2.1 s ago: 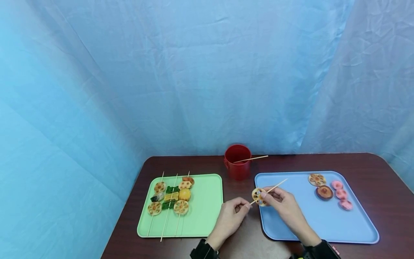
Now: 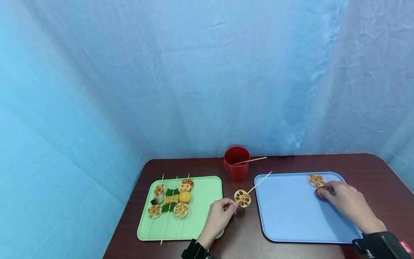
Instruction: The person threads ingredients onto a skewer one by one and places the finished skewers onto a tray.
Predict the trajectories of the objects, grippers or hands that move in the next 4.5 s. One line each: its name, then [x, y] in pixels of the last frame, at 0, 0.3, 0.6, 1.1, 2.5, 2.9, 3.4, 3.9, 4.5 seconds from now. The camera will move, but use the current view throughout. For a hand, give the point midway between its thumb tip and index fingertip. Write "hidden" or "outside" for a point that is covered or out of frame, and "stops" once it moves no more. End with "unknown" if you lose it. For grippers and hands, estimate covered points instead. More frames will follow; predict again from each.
bamboo skewer: [252, 189] [252, 190] [252, 190] [253, 189] [263, 197] stops
lotus root slice: [243, 199] [243, 199] [242, 199] [242, 199] [250, 206] stops
brown mushroom cap: [322, 193] [321, 193] [323, 194] [320, 191] [288, 187] [288, 185] [286, 185] [284, 185] [283, 185]
left hand: [238, 205] [238, 205] [238, 206] [238, 206] [245, 212] stops
right hand: [323, 191] [323, 193] [322, 191] [319, 189] [290, 179] [290, 178] [289, 179] [287, 180] [285, 180]

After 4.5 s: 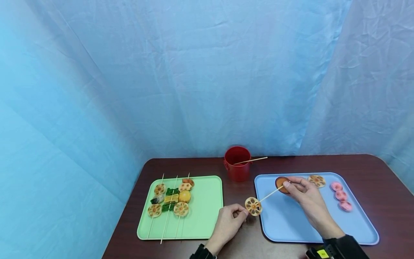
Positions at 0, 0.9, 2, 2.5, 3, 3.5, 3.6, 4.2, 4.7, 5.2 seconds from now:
bamboo skewer: [264, 198] [266, 197] [256, 195] stops
lotus root slice: [253, 206] [256, 204] [247, 203] stops
brown mushroom cap: [283, 185] [268, 195] [258, 194] stops
lotus root slice: [316, 181] [316, 181] [316, 181] [313, 180] [313, 178] [313, 178] [314, 178] [314, 182] [314, 184] [305, 184]
right hand: [286, 180] [270, 189] [310, 175] [312, 174] [310, 177] [312, 178] [312, 178] [311, 183] [312, 183] [304, 178]

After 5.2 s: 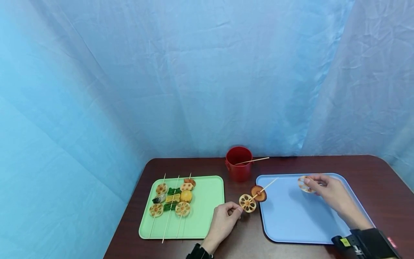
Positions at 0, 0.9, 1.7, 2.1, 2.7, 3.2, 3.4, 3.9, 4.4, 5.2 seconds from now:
bamboo skewer: [256, 195] [263, 197] [263, 198] [263, 197] [264, 196] [263, 196] [263, 195] [261, 195] [259, 196] [231, 196]
lotus root slice: [248, 203] [252, 206] [252, 206] [253, 206] [255, 204] [253, 203] [252, 204] [250, 204] [247, 205] [222, 206]
brown mushroom cap: [259, 194] [264, 196] [264, 196] [265, 196] [267, 194] [266, 194] [265, 194] [262, 195] [259, 196] [232, 195]
lotus root slice: [307, 184] [294, 178] [290, 178] [286, 180] [279, 184] [277, 185] [277, 185] [272, 186] [270, 187] [241, 185]
left hand: [243, 209] [247, 212] [248, 212] [249, 211] [250, 210] [248, 209] [247, 210] [244, 210] [241, 209] [218, 212]
right hand: [306, 178] [296, 173] [292, 173] [289, 173] [281, 179] [279, 181] [278, 182] [274, 184] [273, 183] [291, 180]

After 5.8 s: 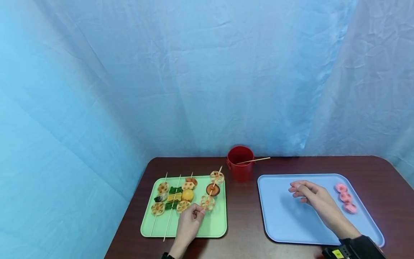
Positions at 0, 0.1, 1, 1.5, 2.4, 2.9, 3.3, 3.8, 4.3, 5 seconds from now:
bamboo skewer: [212, 191] [207, 191] [204, 204] stops
brown mushroom cap: [213, 189] [208, 189] [205, 193] stops
lotus root slice: [217, 177] [211, 176] [205, 182] stops
bamboo skewer: [252, 160] [252, 160] [252, 160] [252, 160] [252, 160] [255, 161] [275, 161] [264, 169] [244, 176] [229, 179]
left hand: [206, 211] [204, 211] [203, 213] [222, 192] [241, 191] [239, 191] [240, 186] [244, 179] [248, 179] [237, 181]
right hand: [293, 182] [293, 183] [289, 184] [285, 183] [268, 159] [271, 159] [295, 165] [296, 178] [277, 189] [293, 185]

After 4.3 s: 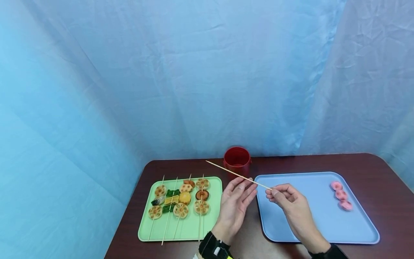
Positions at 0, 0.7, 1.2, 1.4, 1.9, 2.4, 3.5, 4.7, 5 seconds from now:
bamboo skewer: [241, 176] [226, 180] [229, 180] [231, 181] [233, 183] [231, 186] [237, 191] [256, 202] [255, 201]
pink round food piece: [345, 205] [345, 205] [345, 205] [345, 205] [344, 204] [344, 203] [326, 190] [287, 184] [285, 184]
left hand: [244, 180] [234, 182] [231, 187] [230, 189] [229, 190] [228, 191] [233, 197] [245, 208] [244, 207]
right hand: [273, 189] [289, 185] [337, 184] [348, 190] [348, 202] [347, 205] [322, 189] [288, 181] [286, 181]

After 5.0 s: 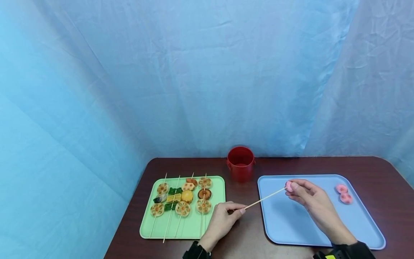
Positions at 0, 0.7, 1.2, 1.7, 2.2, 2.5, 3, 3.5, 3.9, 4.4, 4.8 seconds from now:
bamboo skewer: [258, 201] [259, 203] [259, 203] [262, 204] [262, 203] [262, 203] [262, 203] [264, 201] [265, 200] [256, 198] [250, 197]
pink round food piece: [290, 186] [291, 186] [284, 184] [284, 183] [282, 184] [282, 184] [274, 188] [267, 196] [265, 200] [253, 200] [248, 199]
left hand: [247, 208] [248, 208] [253, 210] [256, 211] [258, 209] [259, 209] [260, 209] [263, 207] [262, 207] [250, 207] [245, 206]
right hand: [290, 183] [291, 181] [283, 180] [283, 180] [282, 180] [280, 179] [273, 187] [266, 194] [267, 194] [305, 183] [331, 186]

